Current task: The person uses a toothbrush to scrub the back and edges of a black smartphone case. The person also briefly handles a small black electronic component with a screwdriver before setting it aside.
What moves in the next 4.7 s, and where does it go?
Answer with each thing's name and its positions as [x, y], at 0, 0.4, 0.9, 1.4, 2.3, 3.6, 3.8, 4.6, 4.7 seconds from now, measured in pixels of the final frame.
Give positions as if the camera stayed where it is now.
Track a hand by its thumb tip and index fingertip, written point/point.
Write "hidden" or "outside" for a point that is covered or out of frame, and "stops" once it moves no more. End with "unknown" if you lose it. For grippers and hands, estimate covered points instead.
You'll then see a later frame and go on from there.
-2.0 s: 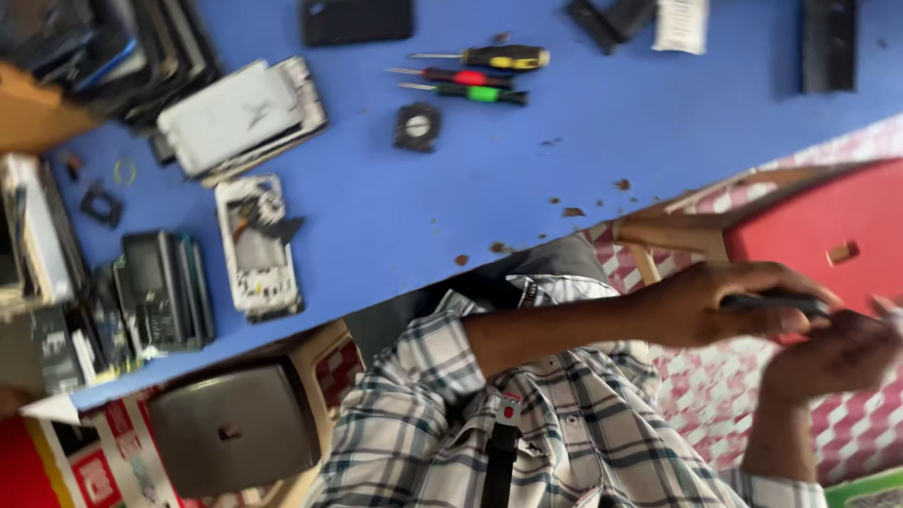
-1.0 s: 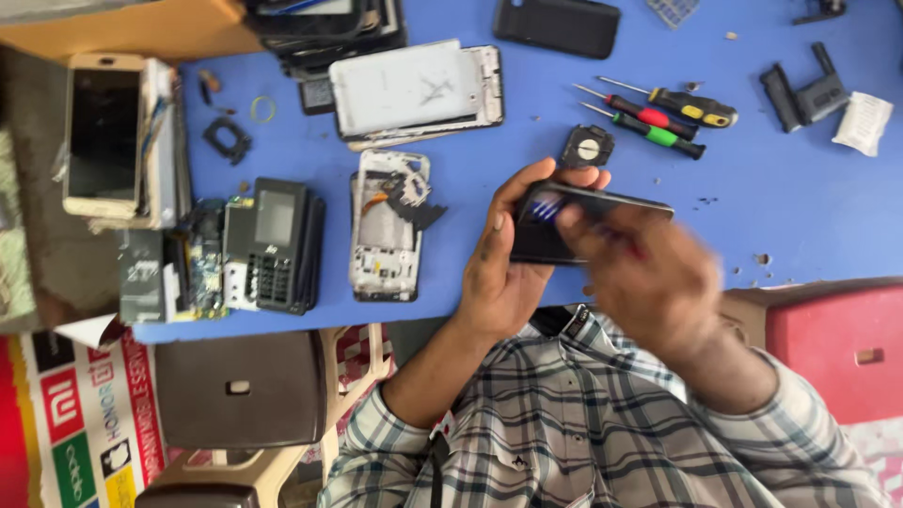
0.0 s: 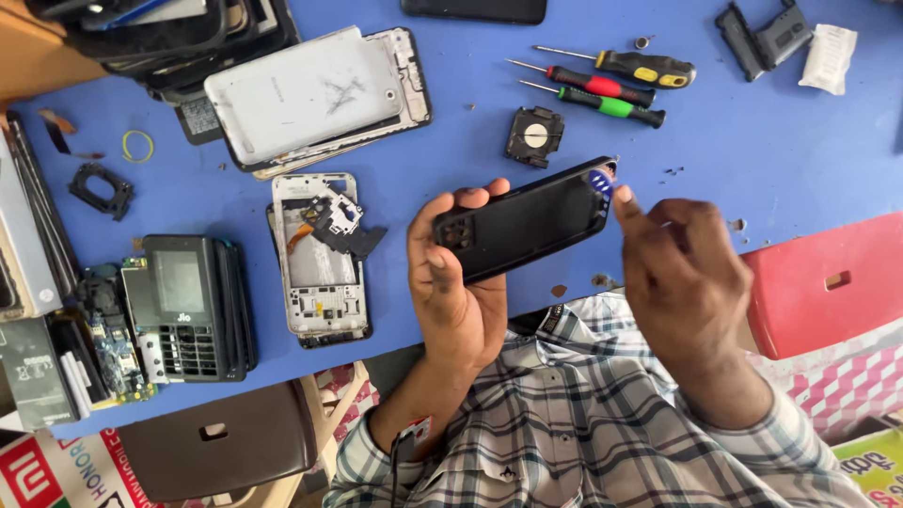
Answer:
black smartphone case: [525, 223] [564, 254] [584, 271] [547, 241] [526, 236] [542, 274] [543, 266] [553, 305] [570, 303]
blue, white and pink toothbrush: [631, 219] [595, 237] [631, 250] [664, 257] [641, 260] [510, 324] [511, 321] [567, 279] [588, 261]
left hand: [432, 258]/[450, 206] [465, 252]/[498, 209] [513, 271]/[523, 234] [470, 262]/[470, 230] [409, 271]/[434, 252] [378, 286]/[472, 287] [379, 291]/[473, 275] [427, 313]/[522, 234] [474, 314]/[537, 233]
right hand: [623, 217]/[611, 186] [594, 243]/[604, 234] [626, 245]/[640, 264] [656, 272]/[672, 274] [629, 270]/[634, 275] [505, 334]/[513, 308] [529, 331]/[482, 302] [553, 283]/[534, 266] [585, 268]/[564, 253]

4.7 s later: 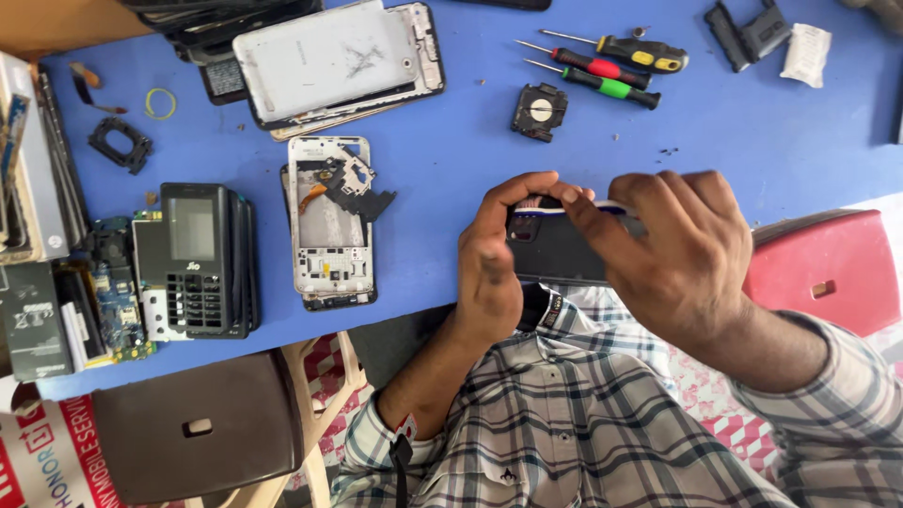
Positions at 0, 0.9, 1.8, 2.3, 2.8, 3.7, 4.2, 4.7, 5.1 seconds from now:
black smartphone case: [581, 247] [587, 214] [586, 206] [558, 204] [557, 195] [565, 198] [555, 204] [571, 213] [562, 213]
blue, white and pink toothbrush: [598, 210] [651, 218] [698, 205] [626, 233] [528, 271] [536, 233] [521, 254] [548, 249] [541, 244]
left hand: [488, 253]/[548, 186] [532, 207]/[532, 181] [514, 211]/[518, 198] [470, 220]/[472, 208] [459, 214]/[475, 209] [405, 240]/[488, 213] [396, 241]/[491, 206] [412, 245]/[501, 196] [416, 248]/[504, 199]
right hand: [596, 218]/[575, 203] [643, 227]/[632, 205] [695, 217]/[700, 199] [633, 238]/[639, 240] [545, 287]/[540, 268] [542, 256]/[543, 241] [532, 247]/[530, 227] [541, 250]/[540, 227] [541, 246]/[537, 218]

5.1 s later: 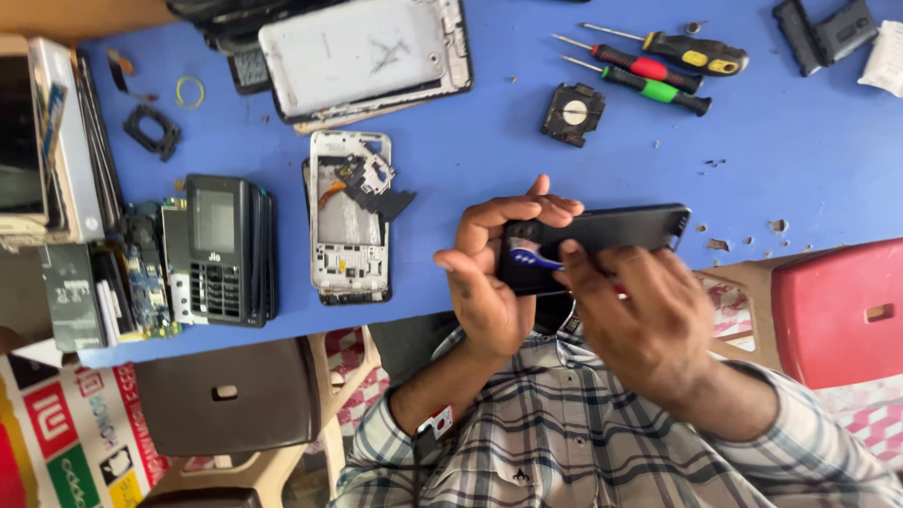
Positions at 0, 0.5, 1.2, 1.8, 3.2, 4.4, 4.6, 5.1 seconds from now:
black smartphone case: [595, 243] [579, 247] [605, 235] [604, 248] [611, 246] [597, 241] [595, 236] [631, 273]
blue, white and pink toothbrush: [571, 270] [623, 284] outside outside hidden hidden hidden [741, 265]
left hand: [440, 268]/[535, 222] [426, 267]/[523, 223] [552, 223]/[534, 199] [547, 223]/[541, 209] [552, 223]/[538, 209] [519, 214]/[523, 192] [515, 211]/[513, 182] [566, 275]/[561, 254]
right hand: [571, 271]/[569, 243] [637, 289]/[632, 276] outside outside [815, 250]/[857, 245] [870, 189]/[870, 175] [740, 205]/[748, 195] [722, 275]/[729, 264]

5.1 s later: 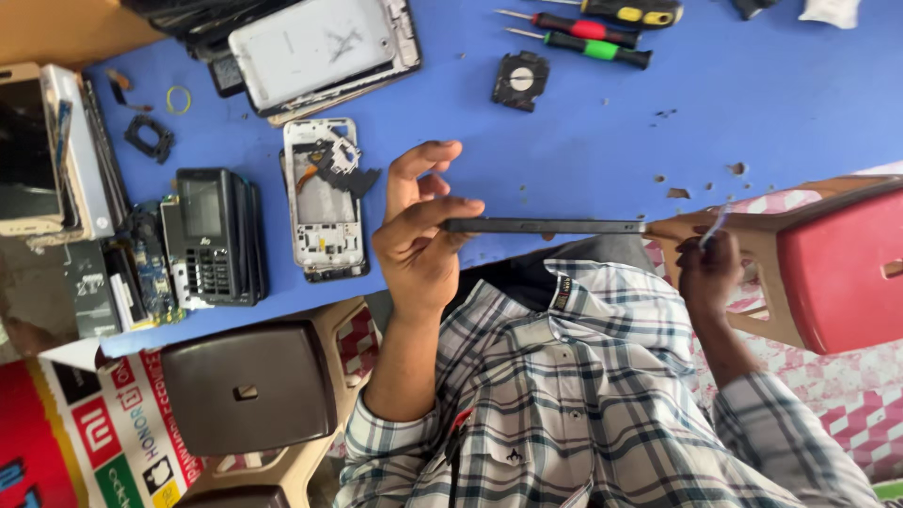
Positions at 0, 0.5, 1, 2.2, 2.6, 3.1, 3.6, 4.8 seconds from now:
black smartphone case: [545, 226] [561, 242] [561, 213] [535, 186] [533, 197] [513, 163] [486, 163] [528, 199]
blue, white and pink toothbrush: [710, 234] [713, 264] [726, 214] [605, 173] [626, 160] [534, 247] [520, 242] [743, 171]
left hand: [485, 233]/[480, 215] [499, 258]/[523, 257] [438, 232]/[459, 182] [493, 256]/[455, 165] [481, 235]/[459, 168] [419, 206]/[445, 161] [397, 208]/[428, 162] [439, 218]/[452, 179]
right hand: [693, 246]/[698, 234] [670, 269]/[683, 220] [654, 207]/[672, 210] [614, 193]/[578, 168] [645, 203]/[597, 154] [541, 251]/[511, 240] [507, 246]/[501, 237] [736, 171]/[732, 159]

